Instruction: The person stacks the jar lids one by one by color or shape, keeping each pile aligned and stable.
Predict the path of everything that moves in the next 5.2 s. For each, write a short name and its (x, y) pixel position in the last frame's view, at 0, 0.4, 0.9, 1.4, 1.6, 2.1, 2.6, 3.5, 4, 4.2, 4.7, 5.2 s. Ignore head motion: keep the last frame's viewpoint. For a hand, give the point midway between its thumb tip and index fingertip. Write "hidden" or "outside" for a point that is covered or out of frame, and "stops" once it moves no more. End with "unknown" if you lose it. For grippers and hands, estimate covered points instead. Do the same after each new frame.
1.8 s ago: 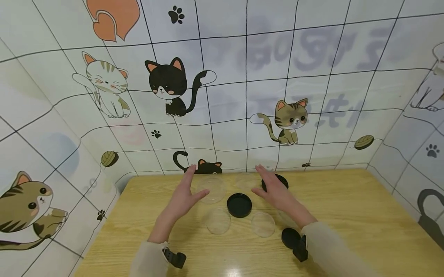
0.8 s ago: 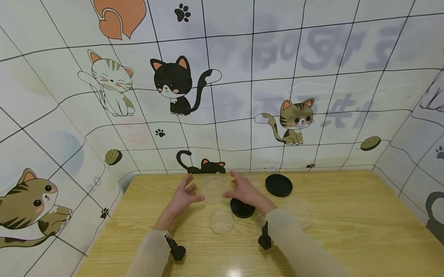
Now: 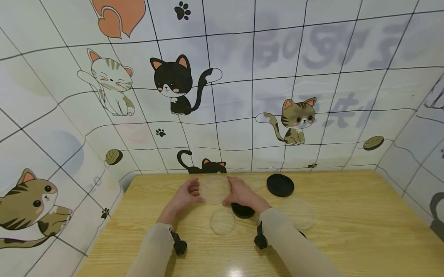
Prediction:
largest clear plastic lid: (214, 189) (215, 192) (215, 190) (215, 186) (216, 188) (224, 222) (232, 254) (241, 260) (253, 260) stops
left hand: (204, 189) (205, 193) (205, 192) (205, 189) (205, 191) (210, 224) (213, 255) (219, 261) (219, 241) (230, 234) (259, 216) (277, 205)
right hand: (228, 190) (227, 191) (228, 189) (228, 184) (231, 186) (243, 222) (249, 252) (253, 262) (265, 247) (272, 233) (301, 202) (317, 204)

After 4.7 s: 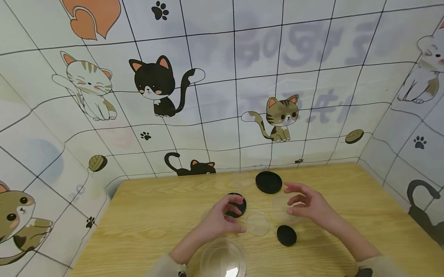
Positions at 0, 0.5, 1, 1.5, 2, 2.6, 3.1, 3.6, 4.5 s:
large clear plastic lid: (286, 209) (286, 209) (286, 209) (286, 209) (287, 209) (288, 208) (287, 207) (281, 213) (235, 244)
left hand: (247, 214) (265, 202) (275, 199) (277, 204) (277, 206) (278, 206) (278, 205) (268, 212) (223, 246)
right hand: (287, 197) (303, 199) (307, 204) (303, 207) (302, 209) (302, 210) (302, 207) (298, 214) (252, 241)

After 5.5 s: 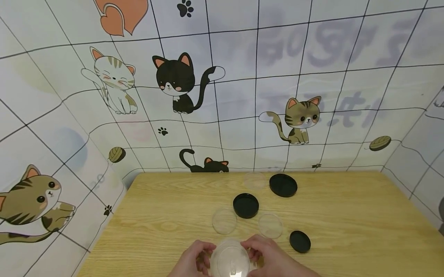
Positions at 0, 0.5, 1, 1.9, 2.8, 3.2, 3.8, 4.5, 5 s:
left hand: (219, 263) (219, 263) (220, 263) (229, 211) (243, 177) (247, 177) (248, 180) (249, 182) (244, 179)
right hand: (245, 260) (245, 260) (245, 260) (264, 209) (267, 176) (266, 178) (264, 180) (262, 181) (261, 176)

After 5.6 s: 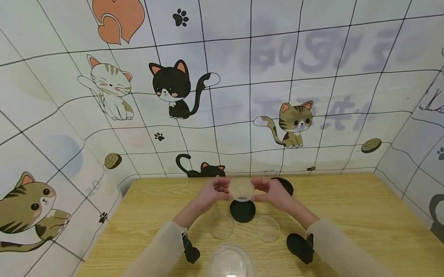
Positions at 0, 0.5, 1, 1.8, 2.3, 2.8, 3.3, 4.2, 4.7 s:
medium clear plastic lid: (241, 189) (236, 215) (230, 241) (225, 262) stops
left hand: (234, 190) (228, 216) (221, 243) (216, 266) (218, 267) (219, 267) (219, 267) (221, 248) (226, 231)
right hand: (253, 190) (249, 214) (244, 239) (239, 262) (240, 264) (240, 265) (240, 264) (247, 250) (249, 231)

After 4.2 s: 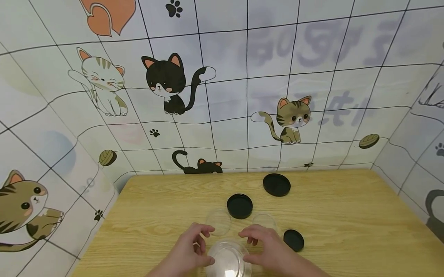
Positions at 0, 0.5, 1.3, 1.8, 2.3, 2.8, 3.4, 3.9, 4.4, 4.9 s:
small clear plastic lid: (219, 222) (219, 222) (219, 222) (218, 221) (217, 221) (217, 221) (221, 239) (223, 259) stops
left hand: (218, 245) (223, 229) (210, 221) (211, 220) (212, 223) (213, 221) (213, 239) (217, 261) (218, 263) (219, 264)
right hand: (243, 247) (246, 228) (234, 226) (230, 221) (228, 224) (227, 220) (232, 237) (235, 257) stops

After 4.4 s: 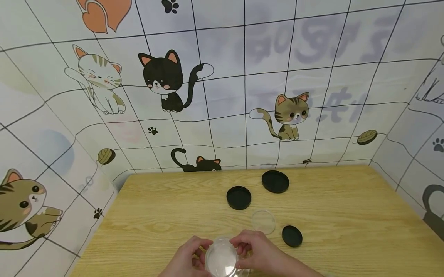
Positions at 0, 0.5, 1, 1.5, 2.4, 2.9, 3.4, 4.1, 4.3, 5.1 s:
left hand: (216, 259) (218, 260) (219, 260) (218, 261) (219, 239) (243, 224) (252, 223) stops
right hand: (234, 256) (235, 256) (235, 256) (235, 257) (242, 243) (269, 215) (275, 216) (272, 222) stops

